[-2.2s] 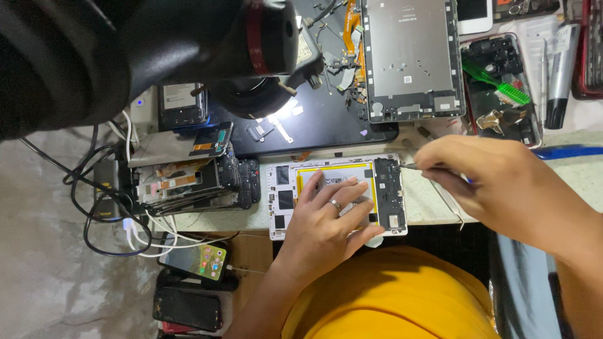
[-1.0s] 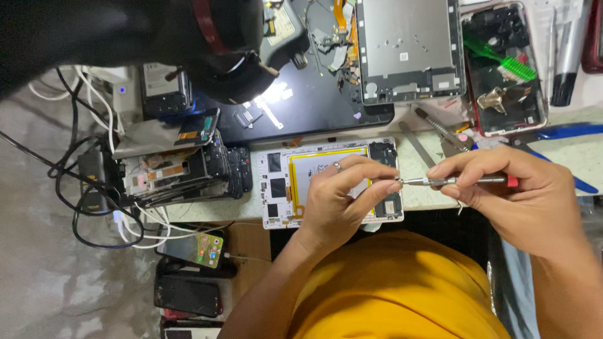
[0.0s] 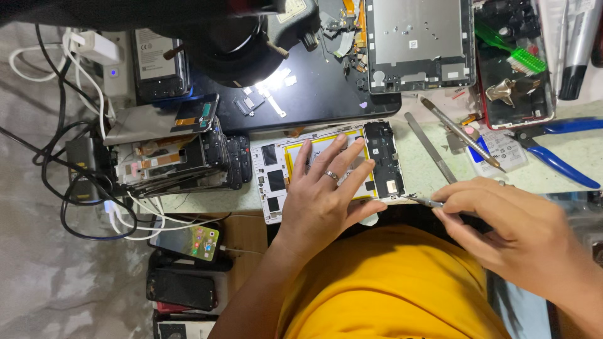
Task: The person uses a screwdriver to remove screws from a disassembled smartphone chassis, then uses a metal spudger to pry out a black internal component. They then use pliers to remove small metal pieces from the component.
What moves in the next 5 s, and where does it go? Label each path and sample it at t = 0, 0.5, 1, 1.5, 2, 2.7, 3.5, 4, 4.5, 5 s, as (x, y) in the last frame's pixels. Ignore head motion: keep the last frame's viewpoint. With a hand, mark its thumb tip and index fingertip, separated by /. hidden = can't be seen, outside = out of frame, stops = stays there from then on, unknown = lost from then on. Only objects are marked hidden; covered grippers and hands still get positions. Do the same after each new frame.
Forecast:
silver screwdriver with red cap: (441, 206) (431, 203) (422, 201) (411, 201) (412, 203) (413, 205) (460, 204) (463, 200) (429, 209) (420, 209)
left hand: (383, 206)/(368, 164) (382, 207)/(370, 164) (381, 209)/(369, 165) (380, 207)/(368, 164) (382, 212)/(372, 170) (378, 217)/(378, 196) (392, 214)/(390, 203) (399, 207)/(403, 197) (369, 211)/(365, 179) (371, 213)/(364, 181)
right hand: (446, 222)/(450, 206) (433, 239)/(418, 215) (427, 224)/(426, 199) (420, 227)/(438, 211) (429, 237)/(417, 210) (424, 223)/(417, 203) (469, 213)/(468, 204) (466, 208)/(467, 197) (428, 221)/(432, 207) (428, 225)/(426, 207)

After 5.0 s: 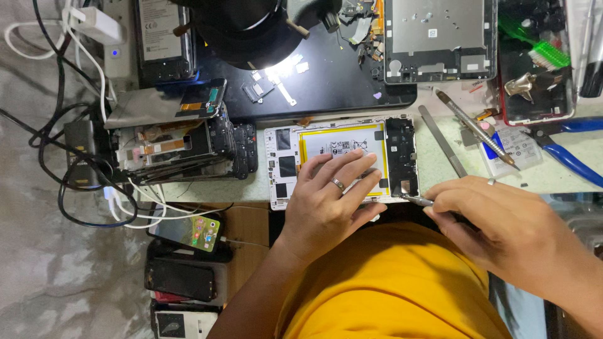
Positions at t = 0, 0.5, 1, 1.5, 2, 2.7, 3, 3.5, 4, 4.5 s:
silver screwdriver with red cap: (433, 204) (414, 202) (413, 202) (412, 203) (411, 204) hidden hidden hidden hidden (399, 205)
left hand: (380, 207)/(376, 174) (380, 205)/(376, 175) (380, 206)/(376, 175) (380, 207)/(375, 176) (380, 208)/(375, 177) (382, 206)/(378, 174) (385, 207)/(379, 176) (385, 209)/(379, 177) (386, 211)/(379, 178) (383, 211)/(383, 194)
right hand: (441, 222)/(441, 203) (438, 228)/(436, 209) (437, 228)/(435, 211) (435, 231)/(433, 212) (416, 229)/(436, 217) (429, 238)/(406, 213) (418, 238)/(411, 216) (410, 235)/(421, 217) (440, 241)/(410, 211) (443, 242)/(416, 211)

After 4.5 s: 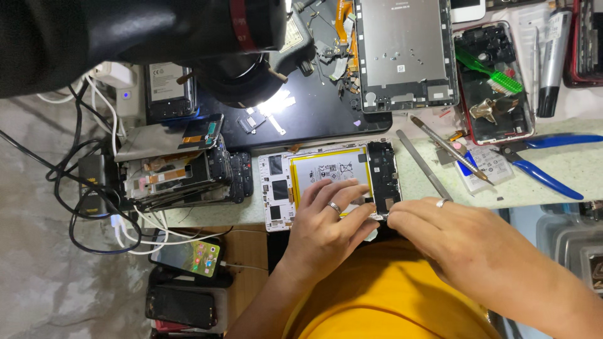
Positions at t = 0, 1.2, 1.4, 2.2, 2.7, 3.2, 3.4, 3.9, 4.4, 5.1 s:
silver screwdriver with red cap: (384, 217) (445, 215) (447, 215) (439, 197) (435, 175) (429, 160) (427, 161) (439, 149) (440, 152) (443, 188)
left hand: (373, 223)/(371, 208) (388, 215)/(387, 209) (384, 213)/(386, 199) (370, 225)/(374, 199) (369, 225)/(374, 201) (367, 224)/(373, 201) (367, 225)/(373, 202) (371, 228)/(372, 206) (373, 232)/(372, 207) (371, 229)/(363, 209)
right hand: (427, 249)/(399, 221) (447, 227)/(449, 220) (450, 226)/(449, 218) (440, 210)/(444, 194) (438, 186)/(444, 174) (428, 170)/(435, 157) (429, 172)/(434, 162) (430, 152)/(439, 144) (433, 154)/(441, 146) (443, 191)/(445, 183)

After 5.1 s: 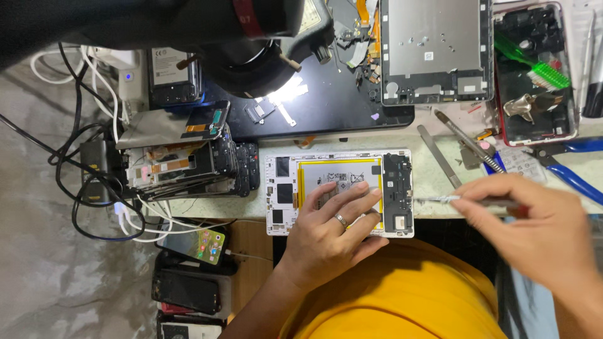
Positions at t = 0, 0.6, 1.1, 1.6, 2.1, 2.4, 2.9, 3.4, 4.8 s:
silver screwdriver with red cap: (462, 200) (460, 216) (468, 229) (470, 234) (467, 241) (468, 234) (453, 180) (439, 158) (438, 174)
flat metal prying tool with curved tip: (444, 163) (444, 163) (444, 163) (444, 163) (444, 163) (444, 163) (444, 163) (444, 163) (502, 245)
left hand: (380, 239)/(373, 218) (386, 234)/(371, 215) (392, 238)/(379, 216) (392, 227)/(377, 205) (391, 223)/(377, 203) (390, 226)/(377, 202) stops
right hand: (462, 202)/(464, 193) (459, 221)/(461, 210) (465, 233)/(469, 225) (469, 236)/(474, 229) (461, 240)/(469, 231) (464, 234)/(472, 227) (454, 188)/(466, 181) (449, 161)/(453, 158) (461, 237)/(467, 219)

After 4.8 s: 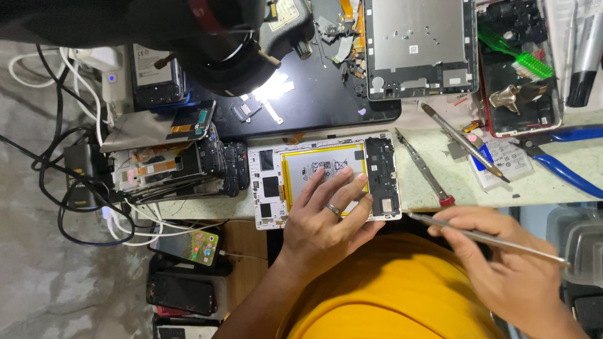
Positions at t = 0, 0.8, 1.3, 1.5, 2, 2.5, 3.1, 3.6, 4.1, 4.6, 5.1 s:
flat metal prying tool with curved tip: (487, 239) (483, 234) (494, 152) (470, 140) (446, 155) (445, 168) (470, 137) (471, 136) (471, 166) (475, 144) (475, 145)
left hand: (378, 221)/(368, 200) (381, 231)/(391, 224) (390, 223)/(363, 160) (393, 236)/(364, 163) (394, 241)/(364, 166) (395, 238)/(366, 165) (394, 239)/(365, 166) (394, 239)/(365, 166) (395, 239)/(365, 165) (395, 238)/(365, 166) (395, 239)/(358, 163)
right hand: (452, 231)/(457, 213) (449, 241)/(448, 227) (451, 156)/(454, 138) (434, 151)/(436, 136) (423, 166)/(427, 147) (428, 173)/(431, 153) (442, 153)/(441, 138) (442, 151)/(441, 138) (439, 175)/(444, 159) (456, 154)/(448, 153) (452, 152)/(447, 150)

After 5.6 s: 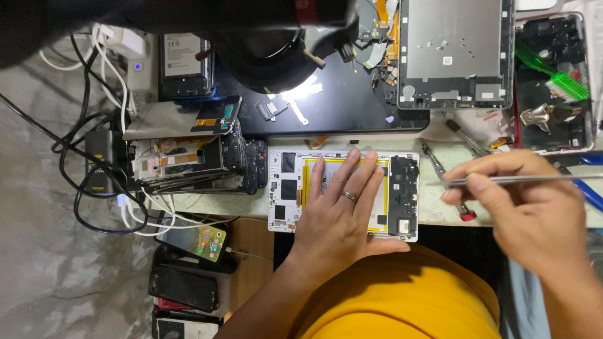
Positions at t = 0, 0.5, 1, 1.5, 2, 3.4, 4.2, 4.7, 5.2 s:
flat metal prying tool with curved tip: (511, 179) (511, 245) (502, 242) (484, 226) (462, 269) (511, 250) (504, 260) (497, 257) (468, 265)
left hand: (408, 249)/(375, 169) (405, 242)/(375, 165) (406, 242)/(377, 163) (405, 239)/(377, 162) (406, 240)/(377, 164) (404, 238)/(378, 163) (399, 235)/(379, 164) (401, 234)/(380, 164) (394, 241)/(378, 165)
right hand: (477, 176)/(471, 173) (464, 239)/(468, 226) (460, 234)/(467, 223) (438, 219)/(441, 208) (425, 238)/(440, 228) (465, 243)/(465, 231) (455, 249)/(457, 238) (447, 251)/(449, 239) (423, 252)/(431, 238)

